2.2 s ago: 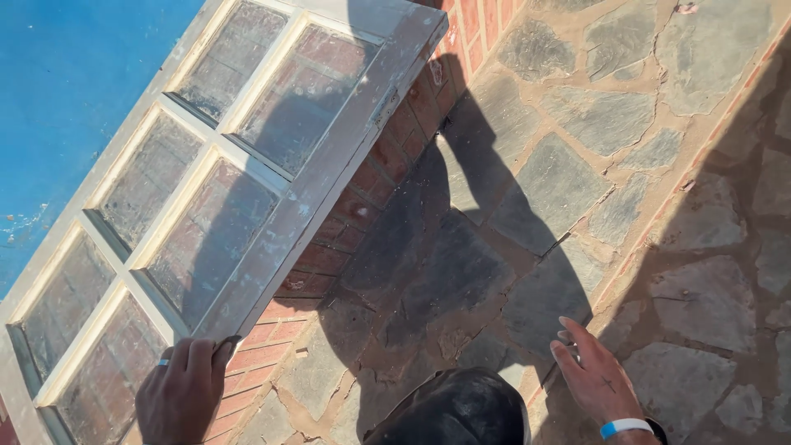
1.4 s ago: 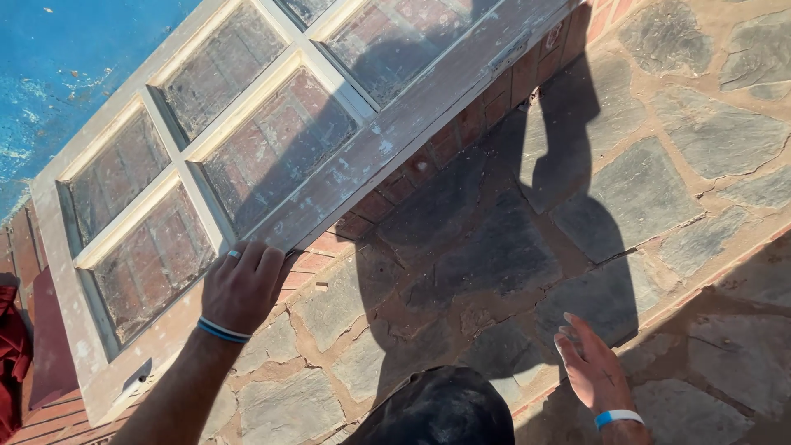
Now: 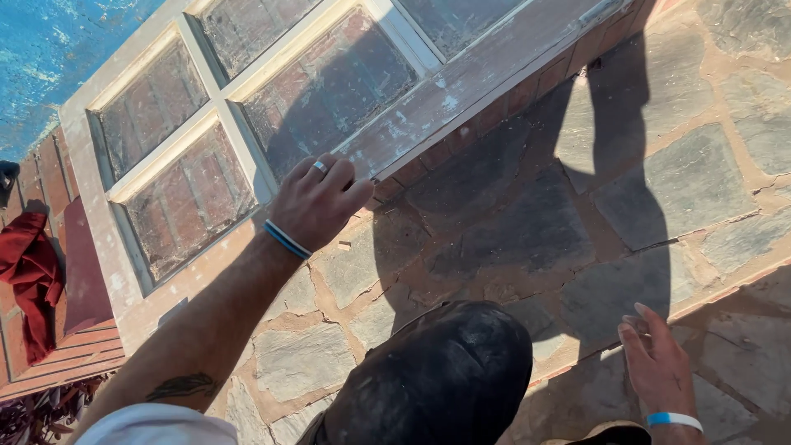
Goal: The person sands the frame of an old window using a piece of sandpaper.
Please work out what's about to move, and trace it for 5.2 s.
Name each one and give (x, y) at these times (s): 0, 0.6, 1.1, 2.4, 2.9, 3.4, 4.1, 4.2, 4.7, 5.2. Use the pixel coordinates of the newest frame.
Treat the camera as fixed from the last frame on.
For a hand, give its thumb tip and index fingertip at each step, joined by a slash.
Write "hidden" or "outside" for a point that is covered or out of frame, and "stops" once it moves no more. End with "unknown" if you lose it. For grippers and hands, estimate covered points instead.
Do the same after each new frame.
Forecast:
old wooden six-pane window: (290, 80) (274, 77) (266, 104) (220, 76) (268, 42) (296, 99) (295, 97) (290, 101) (304, 94) (316, 102)
left hand: (349, 186)/(353, 187) (433, 119)/(443, 107) (335, 208)/(335, 203) (242, 241)/(256, 242) (284, 217)/(302, 221) (269, 259)/(290, 257) (209, 294)/(256, 280) (235, 277)/(276, 263) (216, 294)/(265, 269) (225, 285)/(272, 271)
right hand: (620, 326)/(634, 305) (613, 365)/(637, 346) outside outside outside (172, 397)/(203, 394) (170, 423)/(197, 418) (162, 430)/(191, 423) outside outside

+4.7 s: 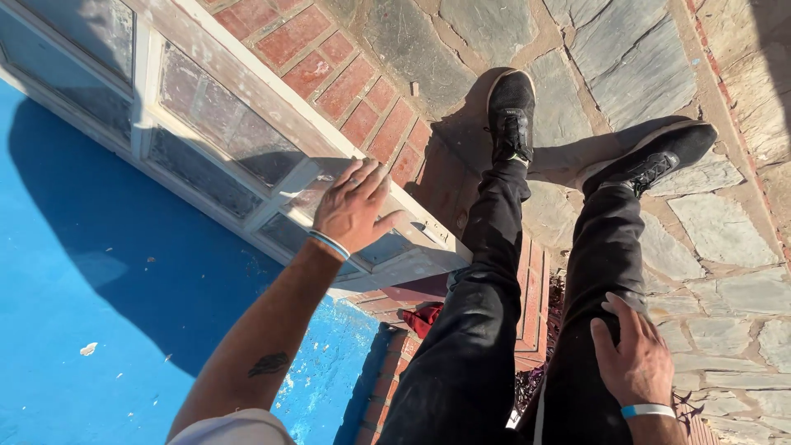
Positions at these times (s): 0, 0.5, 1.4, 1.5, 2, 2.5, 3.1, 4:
left hand: (388, 202)/(367, 162) (380, 195)/(369, 155) (339, 152)/(340, 146) (352, 165)/(355, 155) (341, 169)/(351, 152) (341, 159)/(346, 147) (360, 172)/(366, 158) (338, 154)/(339, 142)

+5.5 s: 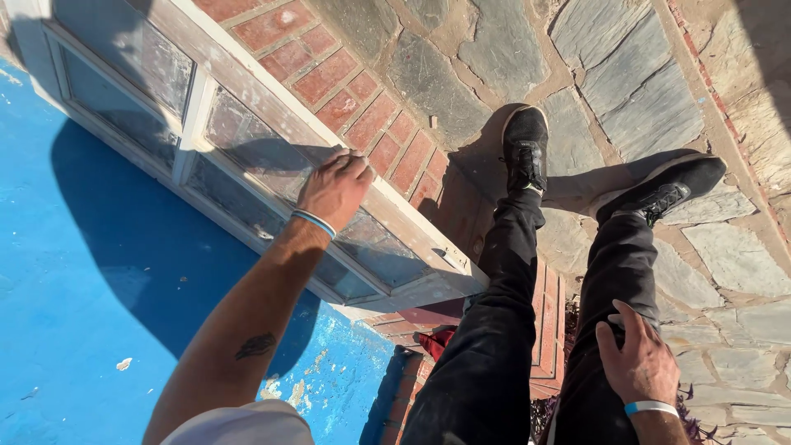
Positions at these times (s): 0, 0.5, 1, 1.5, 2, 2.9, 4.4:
old wooden six-pane window: (235, 173) (235, 174) (234, 169) (226, 174) (213, 174) (251, 171) (242, 168)
left hand: (356, 180)/(358, 169) (329, 158)/(331, 147) (335, 165)/(339, 156) (321, 146)/(318, 134) (394, 220)/(381, 184) (309, 183)/(285, 179) (311, 192)/(285, 183)
right hand: (602, 324)/(621, 300) (604, 322)/(624, 299) (612, 322)/(631, 298) (607, 321)/(626, 297) (553, 300)/(565, 269) (365, 226)/(363, 170) (362, 157)/(360, 166)

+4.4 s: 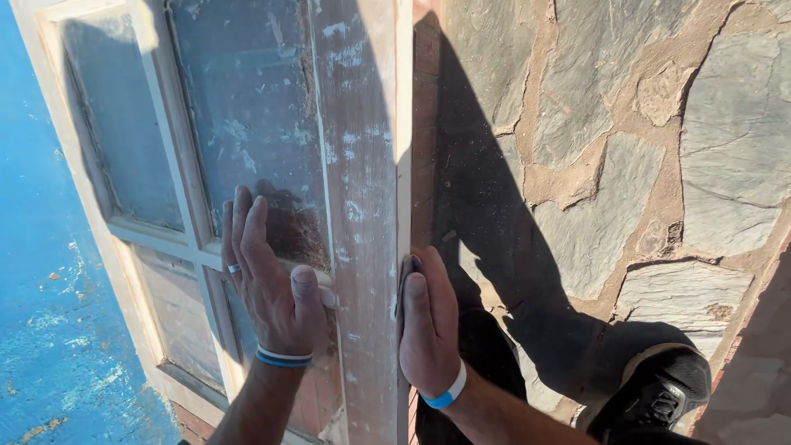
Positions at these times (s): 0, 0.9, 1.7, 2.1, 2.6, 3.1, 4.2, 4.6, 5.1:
old wooden six-pane window: (210, 124) (223, 127) (256, 163) (252, 143) (255, 146) (264, 153) (253, 93) (215, 114) (203, 132)
small folded piece of sandpaper: (404, 284) (411, 364) (411, 302) (395, 218) (419, 362) (410, 246) (409, 18) outside outside
left hand: (302, 273)/(259, 204) (309, 267)/(262, 199) (321, 288)/(277, 224) (318, 286)/(273, 222) (320, 280)/(278, 213) (326, 285)/(286, 222) (336, 263)/(292, 201) (322, 277)/(277, 218) (317, 272)/(267, 215)
right hand: (420, 281)/(389, 272) (416, 334)/(392, 284) (418, 284)/(391, 227) (414, 270)/(396, 213) (428, 332)/(400, 278) (424, 238)/(409, 182) (422, 146)/(383, 118) (426, 64)/(392, 26) outside

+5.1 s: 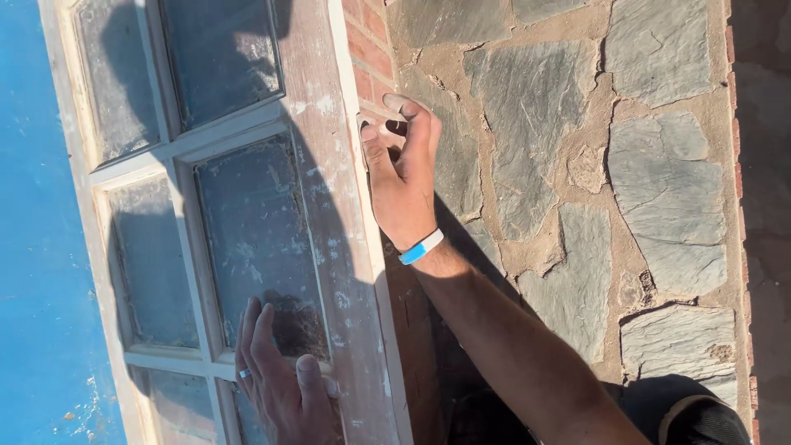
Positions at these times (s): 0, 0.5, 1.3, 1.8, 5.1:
old wooden six-pane window: (210, 247) (214, 243) (232, 220) (230, 217) hidden
small folded piece of sandpaper: (365, 131) (371, 222) (368, 136) (386, 150) (339, 42)
right hand: (365, 121)/(382, 91) (365, 317)/(377, 219) (363, 253)/(372, 167) (369, 256)/(384, 158) (368, 138)/(350, 54)

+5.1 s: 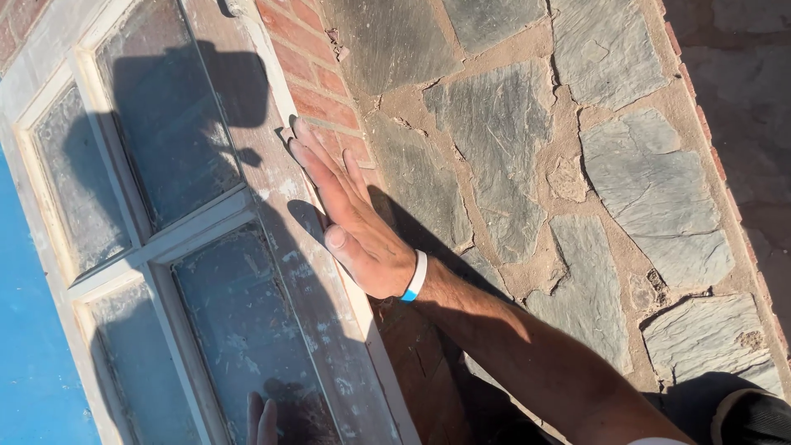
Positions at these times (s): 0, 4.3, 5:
small folded piece of sandpaper: (288, 138) (297, 142) (290, 110)
right hand: (335, 229)/(303, 142) (307, 250)/(309, 156) (291, 253)/(317, 158)

